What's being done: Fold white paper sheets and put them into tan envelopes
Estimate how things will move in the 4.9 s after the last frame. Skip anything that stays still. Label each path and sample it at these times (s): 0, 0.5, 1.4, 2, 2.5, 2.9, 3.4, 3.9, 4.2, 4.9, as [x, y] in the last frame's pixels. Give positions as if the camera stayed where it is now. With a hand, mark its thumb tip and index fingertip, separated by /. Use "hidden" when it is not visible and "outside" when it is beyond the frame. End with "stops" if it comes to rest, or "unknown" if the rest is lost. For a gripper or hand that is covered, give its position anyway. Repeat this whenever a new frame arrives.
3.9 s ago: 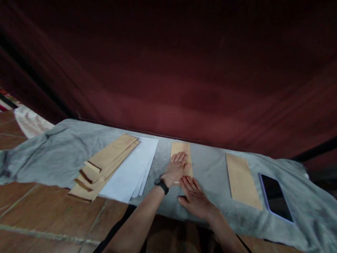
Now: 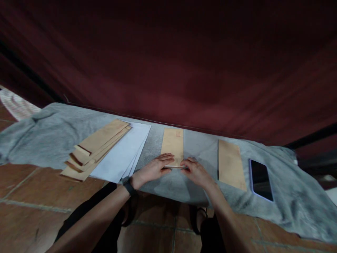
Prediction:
left hand: [170, 170]/[177, 161] [171, 165]/[176, 160] [170, 169]/[177, 164] [174, 178]/[176, 162] [171, 175]/[171, 159] [170, 172]/[169, 157] [172, 176]/[175, 161] [174, 171]/[176, 157] [174, 171]/[176, 157] [177, 173]/[177, 157]
right hand: [184, 170]/[180, 168] [182, 165]/[180, 167] [176, 176]/[174, 163] [174, 180]/[176, 164] [177, 177]/[180, 162] [177, 175]/[180, 160] [171, 167]/[173, 155] [174, 152]/[178, 145] [175, 146]/[179, 140] [176, 154]/[177, 146]

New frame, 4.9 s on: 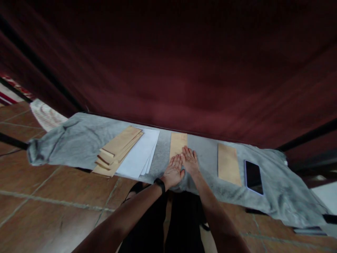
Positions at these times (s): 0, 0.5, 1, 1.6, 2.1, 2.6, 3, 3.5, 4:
left hand: [184, 171]/[183, 159] [184, 171]/[183, 160] [183, 173]/[184, 161] [183, 174]/[185, 164] [181, 169]/[181, 159] [188, 147]/[187, 140] [188, 152]/[189, 146] [187, 165]/[189, 157] [178, 169]/[174, 159]
right hand: [183, 156]/[183, 150] [186, 171]/[183, 163] [184, 172]/[183, 164] [185, 174]/[184, 165] [186, 174]/[185, 166] [187, 174]/[184, 165] [186, 174]/[184, 165] [186, 174]/[185, 166] [188, 173]/[187, 165]

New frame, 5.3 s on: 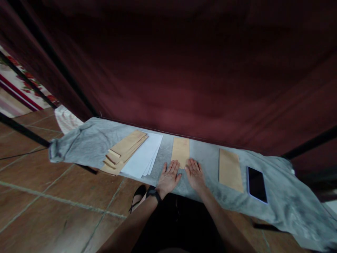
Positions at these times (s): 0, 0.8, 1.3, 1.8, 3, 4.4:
left hand: [180, 175]/[180, 164] [180, 175]/[180, 163] [179, 174]/[178, 163] [177, 165]/[175, 159] [175, 171]/[177, 162] [191, 163]/[192, 155]
right hand: [187, 169]/[188, 162] [181, 152]/[184, 146] [179, 170]/[182, 161] [181, 175]/[180, 166] [190, 176]/[188, 172] [190, 181]/[187, 172]

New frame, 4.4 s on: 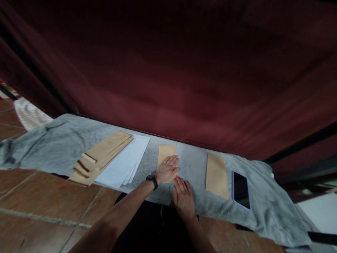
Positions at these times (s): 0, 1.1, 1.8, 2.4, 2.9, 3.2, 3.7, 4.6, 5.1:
left hand: [178, 169]/[180, 161] [174, 200]/[177, 187] [159, 186]/[171, 179] [169, 193]/[175, 185] [174, 198]/[180, 188] [173, 195]/[180, 188] [173, 196]/[180, 189] [183, 166]/[186, 158] [163, 177]/[164, 166]
right hand: [176, 190]/[173, 180] [170, 181]/[165, 176] [178, 166]/[178, 165] [182, 173]/[180, 174] [175, 168]/[173, 160] [176, 161]/[176, 153] [174, 169]/[173, 161] [171, 199]/[170, 186] [171, 198]/[170, 186]

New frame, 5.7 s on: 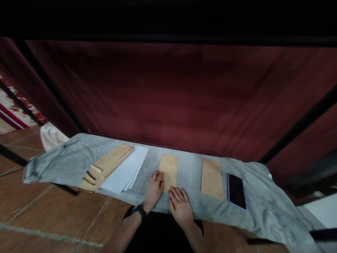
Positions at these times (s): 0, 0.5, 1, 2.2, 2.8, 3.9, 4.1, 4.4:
left hand: [162, 182]/[164, 174] [179, 172]/[179, 163] [175, 186]/[178, 178] [171, 209]/[177, 197] [171, 208]/[177, 196] [172, 193]/[172, 181] [176, 184]/[176, 174] [178, 176]/[177, 167]
right hand: [170, 200]/[168, 192] [173, 200]/[169, 191] [176, 199]/[170, 193] [172, 179]/[171, 171] [172, 178]/[172, 170] [173, 205]/[173, 192] stops

